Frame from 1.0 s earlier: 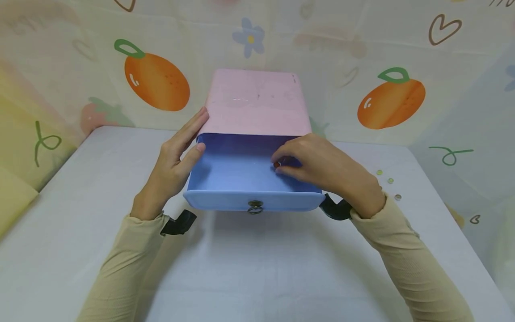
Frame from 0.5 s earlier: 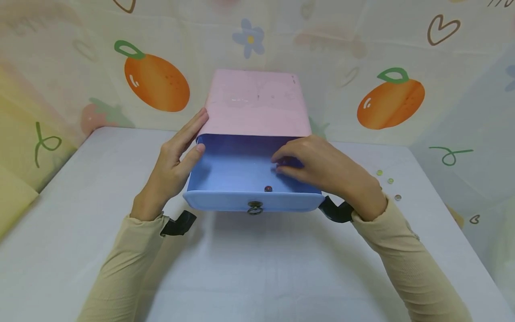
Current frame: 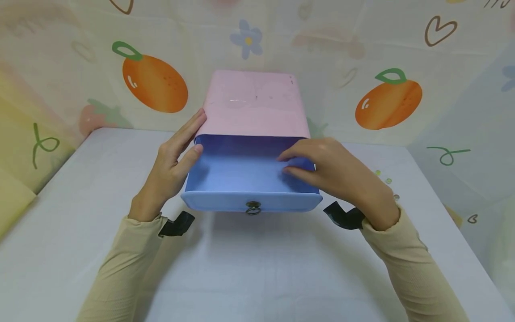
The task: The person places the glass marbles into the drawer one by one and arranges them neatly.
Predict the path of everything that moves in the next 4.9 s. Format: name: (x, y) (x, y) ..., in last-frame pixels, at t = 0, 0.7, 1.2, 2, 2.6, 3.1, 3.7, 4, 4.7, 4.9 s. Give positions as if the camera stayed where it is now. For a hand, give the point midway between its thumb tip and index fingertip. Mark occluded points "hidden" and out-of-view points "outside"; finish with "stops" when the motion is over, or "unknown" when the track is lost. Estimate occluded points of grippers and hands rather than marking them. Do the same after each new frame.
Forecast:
right hand: (279, 168) (299, 169) (308, 167) (320, 169) (326, 165) (332, 165) (339, 168) (342, 171) (349, 174) (350, 175)

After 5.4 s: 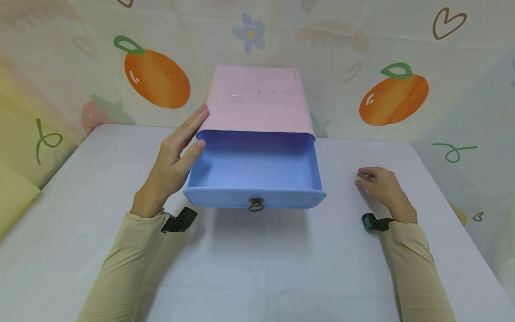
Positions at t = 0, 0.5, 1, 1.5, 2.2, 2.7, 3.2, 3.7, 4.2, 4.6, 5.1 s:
clear glass marble: hidden (356, 181) (354, 178) (352, 173) (349, 170) (346, 167) (341, 165) (337, 162) (332, 162) (329, 163) (328, 164)
right hand: (352, 177) (349, 180) (347, 179) (344, 174) (342, 171) (338, 168) (334, 166) (331, 164) (326, 165) (324, 167) (319, 167)

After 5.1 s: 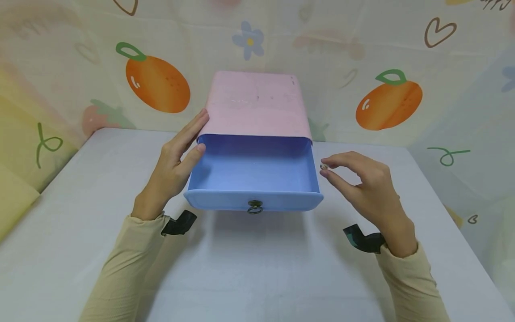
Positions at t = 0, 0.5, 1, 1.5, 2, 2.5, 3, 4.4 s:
clear glass marble: (324, 166) (321, 164) (309, 160) (294, 162) (284, 159) (278, 157) (276, 162) hidden
right hand: (316, 169) (315, 167) (302, 165) (290, 166) (279, 164) (274, 162) (270, 167) (295, 166)

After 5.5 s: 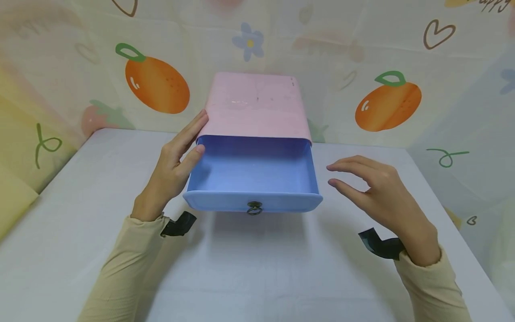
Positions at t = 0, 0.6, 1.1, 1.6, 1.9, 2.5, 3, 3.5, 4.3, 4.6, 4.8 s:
right hand: (325, 179) (334, 183) (343, 180) (365, 173) (363, 173) (364, 177) (367, 182) (367, 186) (368, 191) stops

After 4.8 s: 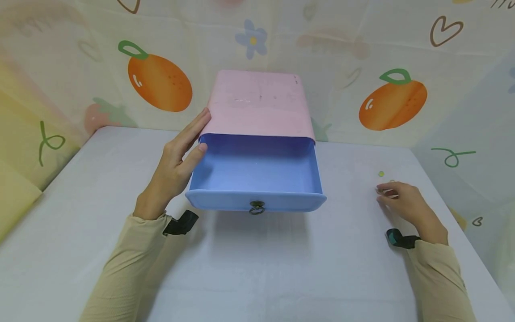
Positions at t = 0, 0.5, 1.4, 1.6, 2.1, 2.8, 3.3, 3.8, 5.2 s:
clear glass marble: (378, 191) (376, 193) (371, 190) (371, 187) (367, 183) (361, 176) (356, 179) (352, 178) (325, 164)
right hand: (371, 194) (369, 196) (365, 191) (364, 190) (360, 186) (353, 179) (348, 180) (344, 181) (320, 168)

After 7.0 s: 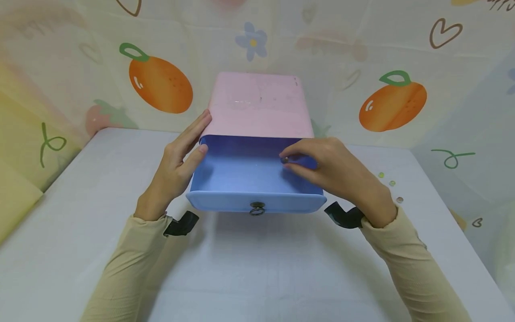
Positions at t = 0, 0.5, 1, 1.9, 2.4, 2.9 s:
right hand: (280, 165) (277, 170) (276, 171) (289, 167) (305, 166) (312, 168)

